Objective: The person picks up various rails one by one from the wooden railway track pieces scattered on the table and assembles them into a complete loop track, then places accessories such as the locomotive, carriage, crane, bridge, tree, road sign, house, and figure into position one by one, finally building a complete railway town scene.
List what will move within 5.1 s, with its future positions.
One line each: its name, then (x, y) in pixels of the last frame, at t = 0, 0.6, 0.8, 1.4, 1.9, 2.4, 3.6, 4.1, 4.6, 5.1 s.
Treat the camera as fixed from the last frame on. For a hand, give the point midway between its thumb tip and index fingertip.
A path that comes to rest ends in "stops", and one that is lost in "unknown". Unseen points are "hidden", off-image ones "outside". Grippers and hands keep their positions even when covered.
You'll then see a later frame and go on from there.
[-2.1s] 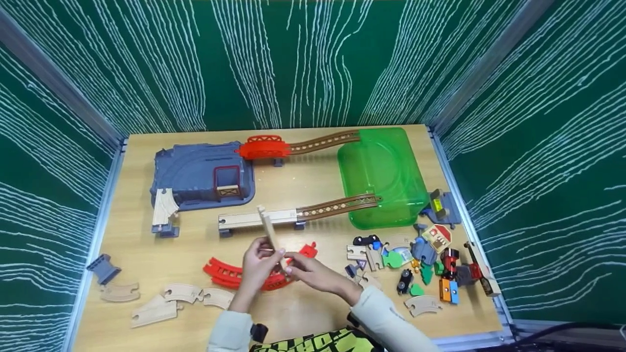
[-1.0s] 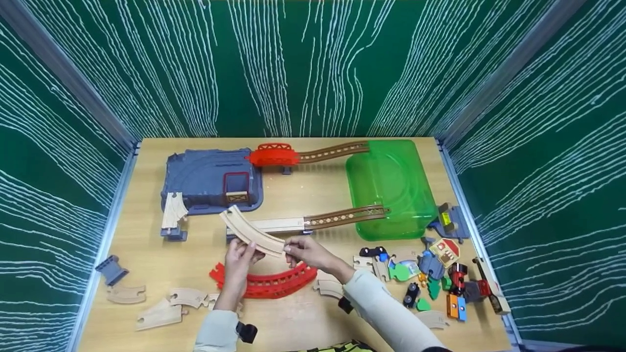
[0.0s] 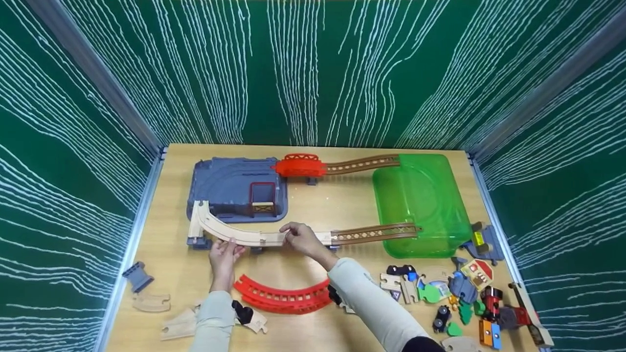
right hand: (297, 232) (278, 244) (277, 246) (273, 247) (257, 233) (262, 235) stops

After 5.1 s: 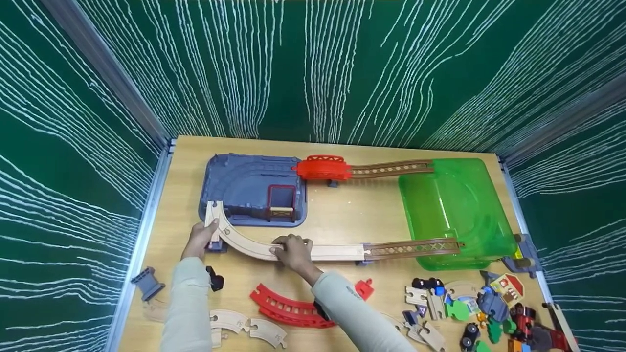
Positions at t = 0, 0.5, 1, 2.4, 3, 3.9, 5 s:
gray plastic track support: (148, 284) (148, 284) (148, 284) (146, 281) (153, 269) (310, 277) (297, 272)
left hand: (231, 221) (230, 219) (227, 218) (165, 284) (164, 270) (321, 270) (307, 268)
right hand: (284, 244) (285, 244) (285, 244) (324, 259) (336, 265) (328, 272) (308, 271)

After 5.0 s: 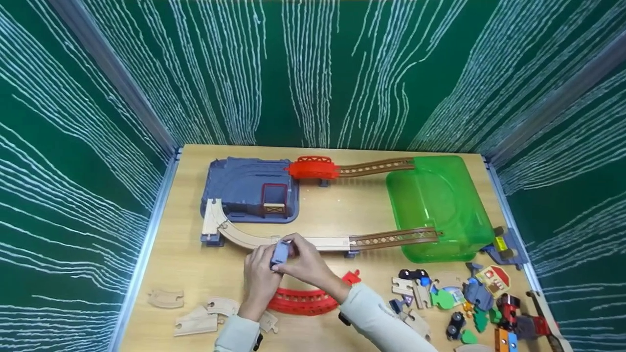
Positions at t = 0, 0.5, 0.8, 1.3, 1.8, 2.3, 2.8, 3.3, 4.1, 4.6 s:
gray plastic track support: (281, 254) (227, 259) (231, 251) (228, 249) (228, 247) (227, 247) (220, 246) (221, 249) stops
left hand: (291, 252) (245, 255) (247, 248) (244, 246) (242, 245) (241, 244) (228, 237) stops
right hand: (290, 252) (278, 235) (272, 232) (271, 236) stops

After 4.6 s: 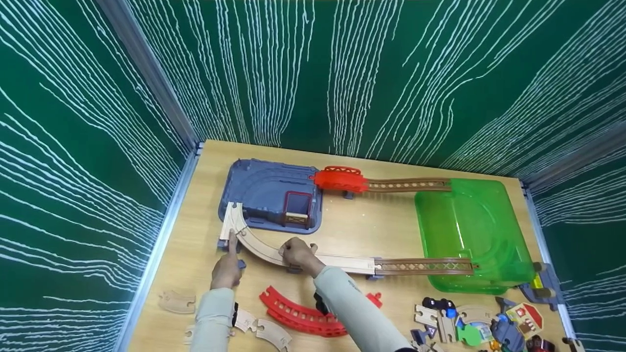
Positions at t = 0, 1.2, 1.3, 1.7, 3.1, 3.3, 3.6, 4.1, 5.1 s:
gray plastic track support: (242, 265) (247, 276) (248, 275) (244, 279) (244, 279) (244, 279) (244, 279) (244, 279) (251, 264)
left hand: (247, 250) (259, 263) (261, 262) (255, 239) (248, 250) unknown

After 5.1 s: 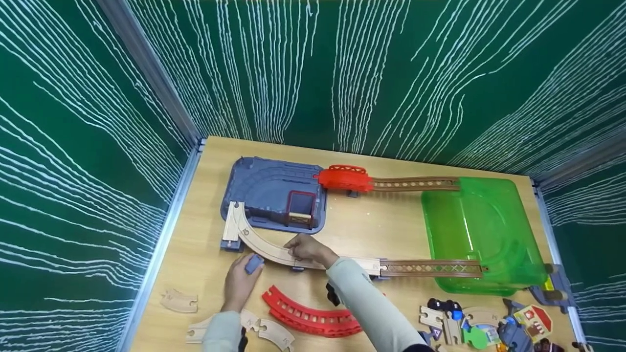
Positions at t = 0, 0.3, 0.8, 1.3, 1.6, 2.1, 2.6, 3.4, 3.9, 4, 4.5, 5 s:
left hand: (270, 258) (269, 254) (271, 250) (265, 246) (267, 238) (263, 239) (274, 235) (272, 238) (271, 238) (270, 240) (267, 241) (265, 240)

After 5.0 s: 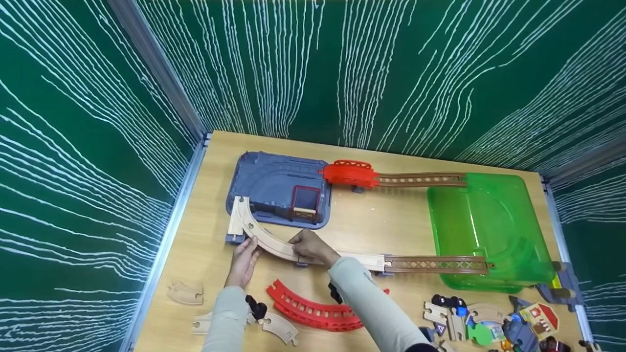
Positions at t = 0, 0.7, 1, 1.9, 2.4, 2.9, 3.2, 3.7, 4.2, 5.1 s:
left hand: (269, 235) (269, 236) (272, 238) (270, 232) (270, 232) (270, 233) (261, 241) (273, 272) (309, 324) (306, 331)
right hand: (304, 247) (278, 242) (277, 242) (277, 244) (278, 243) (277, 244) (291, 227) (362, 242) (381, 312) (349, 317)

